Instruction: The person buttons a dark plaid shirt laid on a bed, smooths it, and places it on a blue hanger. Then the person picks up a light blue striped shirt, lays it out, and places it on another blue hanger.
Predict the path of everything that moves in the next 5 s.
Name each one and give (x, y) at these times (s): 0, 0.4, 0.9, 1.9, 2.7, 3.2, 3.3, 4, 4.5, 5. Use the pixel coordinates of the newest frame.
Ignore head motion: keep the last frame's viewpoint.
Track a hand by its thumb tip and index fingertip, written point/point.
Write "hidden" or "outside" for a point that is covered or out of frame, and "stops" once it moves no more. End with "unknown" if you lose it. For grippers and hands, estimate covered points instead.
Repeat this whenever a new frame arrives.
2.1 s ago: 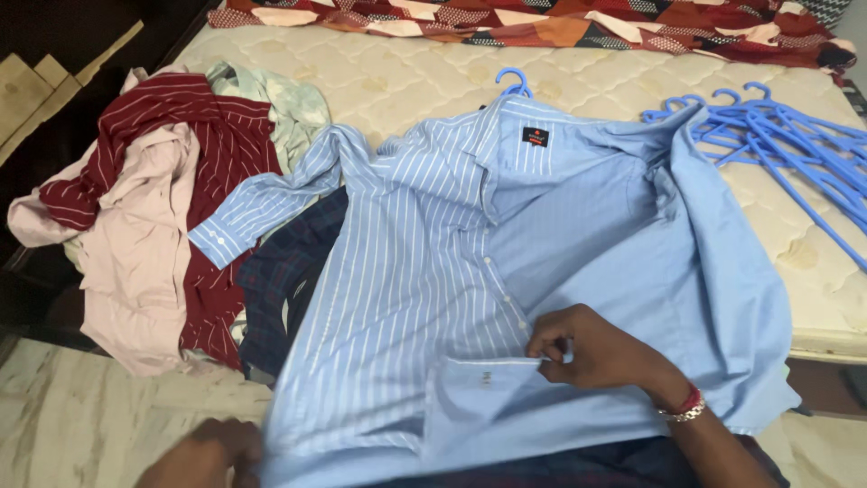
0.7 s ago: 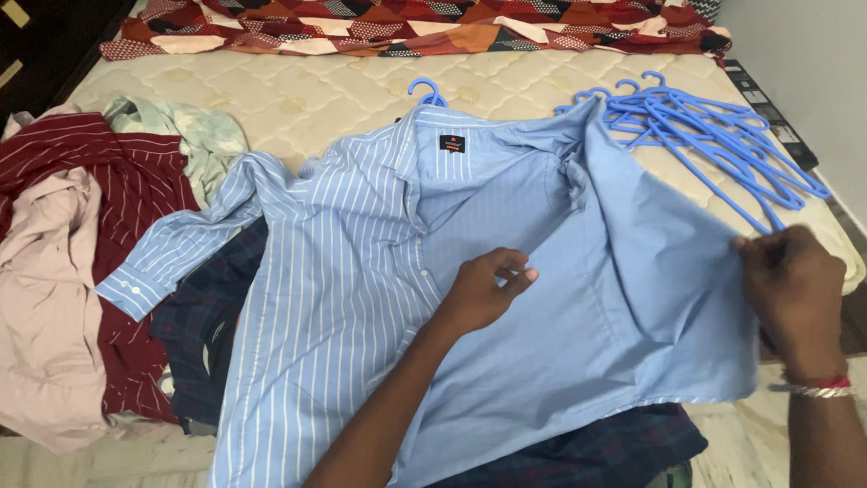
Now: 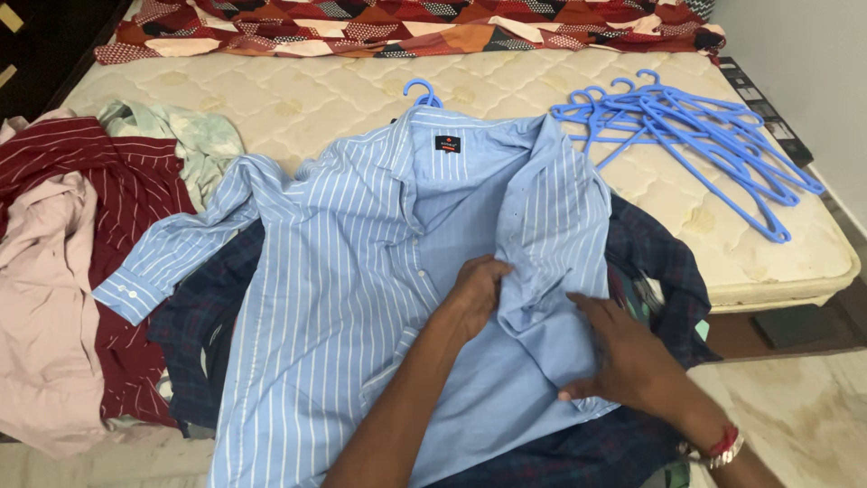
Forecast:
light blue striped shirt: (427, 298) (427, 300) (441, 301) (438, 291) (448, 288) (448, 294) (448, 294) (447, 298) (442, 289) (446, 289)
left hand: (512, 265)/(523, 264) (514, 265)/(521, 242) (543, 250)/(539, 264) (419, 203)/(386, 200) (366, 227)/(355, 211) (378, 440)/(393, 387) (358, 421)/(371, 397) (302, 487)/(309, 460) outside/(328, 472) outside/(281, 478)
right hand: (567, 385)/(572, 298) (677, 370)/(683, 360) (756, 448)/(705, 395) (477, 212)/(519, 193) (498, 214)/(495, 201) (564, 410)/(537, 370) (579, 387)/(552, 362) (619, 471)/(599, 428) (603, 373)/(595, 369) (705, 419)/(664, 411)

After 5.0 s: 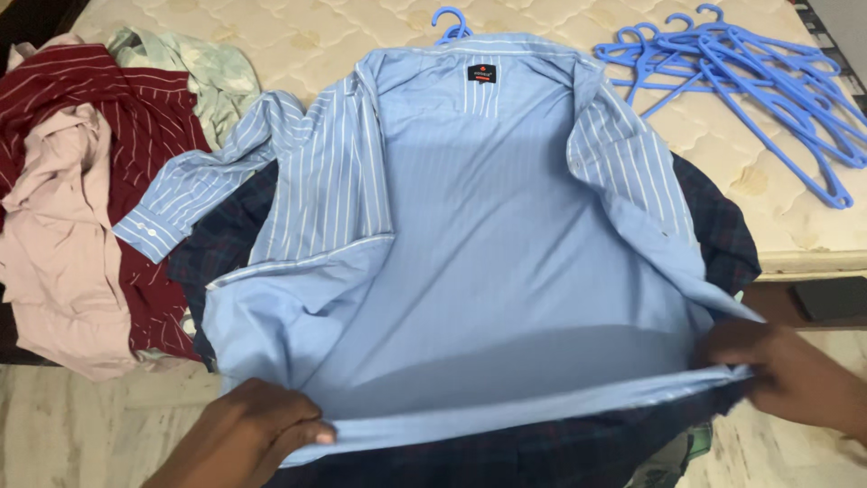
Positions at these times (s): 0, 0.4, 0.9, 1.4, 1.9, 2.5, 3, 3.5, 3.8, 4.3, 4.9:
light blue striped shirt: (477, 244) (484, 257) (477, 240) (473, 215) (473, 215) (473, 215) (473, 215) (473, 215) (473, 215) (476, 223) (470, 215)
blue plastic hanger: (775, 114) (775, 114) (775, 114) (775, 114) (769, 91) (757, 80) (741, 67) outside (563, 4) (495, 65) (521, 83)
left hand: (324, 437)/(315, 424) (338, 416)/(342, 390) (382, 171)/(364, 140) (377, 173)/(345, 126) (376, 173)/(343, 127) (378, 172)/(349, 126) (385, 172)/(354, 127) (388, 167)/(359, 138) (385, 164)/(360, 143) (389, 141)/(352, 152) (331, 93)/(322, 94)
right hand: (755, 388)/(709, 377) (722, 370)/(703, 334) (706, 160)/(710, 160) (751, 200)/(828, 157) (775, 194)/(798, 181) (759, 168)/(774, 161) (759, 148)/(762, 148) (722, 112)/(758, 66) (620, 118)/(639, 72) (582, 144)/(584, 120) (631, 130)/(626, 131)

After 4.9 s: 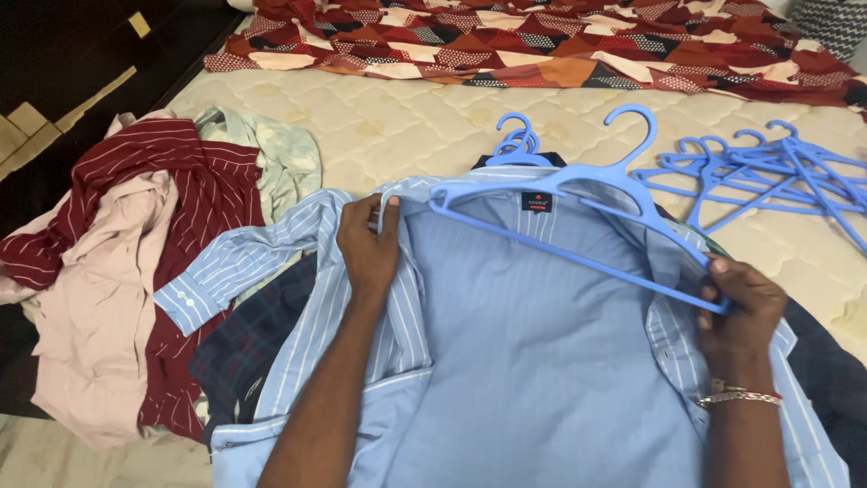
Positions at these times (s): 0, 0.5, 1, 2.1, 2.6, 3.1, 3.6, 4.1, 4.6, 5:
light blue striped shirt: (526, 336) (519, 336) (510, 337) (512, 341) (517, 347) (521, 341) (512, 335) (507, 338) (511, 337) (518, 337)
blue plastic hanger: (596, 217) (554, 219) (539, 222) (539, 226) (523, 236) (518, 213) (535, 190) (525, 205) (537, 206) (544, 200)
left hand: (394, 200)/(385, 199) (477, 241)/(469, 230) (529, 285)/(518, 268) (418, 207)/(409, 185) (414, 221)/(395, 221) (411, 214)/(387, 221) (419, 228)/(410, 227) (413, 225)/(399, 217) (419, 224)/(417, 216) (395, 218)/(393, 206)
right hand: (714, 263)/(707, 261) (651, 262)/(645, 253) (616, 260)/(630, 257) (609, 255)/(614, 254) (623, 249)/(646, 236) (661, 238)/(675, 232) (531, 278)/(542, 267) (541, 296)/(535, 271) (637, 257)/(657, 244) (665, 246)/(669, 241)

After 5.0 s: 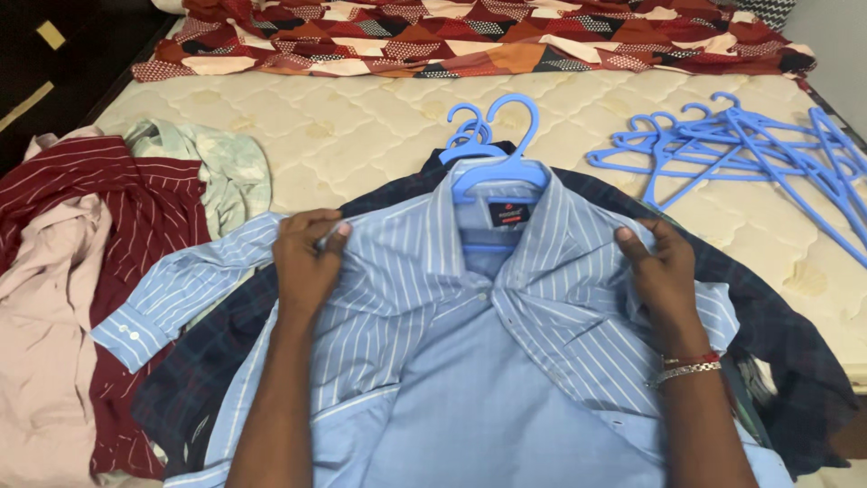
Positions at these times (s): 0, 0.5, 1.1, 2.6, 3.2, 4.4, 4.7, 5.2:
light blue striped shirt: (485, 339) (486, 340) (483, 330) (489, 331) (493, 334) (480, 353) (475, 360) (477, 359)
blue plastic hanger: (499, 197) (488, 200) (445, 169) (439, 172) (444, 181) (448, 190) stops
left hand: (344, 229)/(341, 217) (368, 247)/(348, 219) (322, 218)/(325, 224) (327, 221)/(331, 232) (333, 223)/(335, 231) (363, 406)/(374, 389) (443, 431)/(437, 413) outside
right hand: (619, 233)/(623, 227) (608, 238)/(628, 212) (689, 233)/(693, 220) (786, 236)/(800, 218) (784, 230)/(791, 215) (608, 368)/(615, 358) (579, 370)/(579, 355) outside/(611, 432)

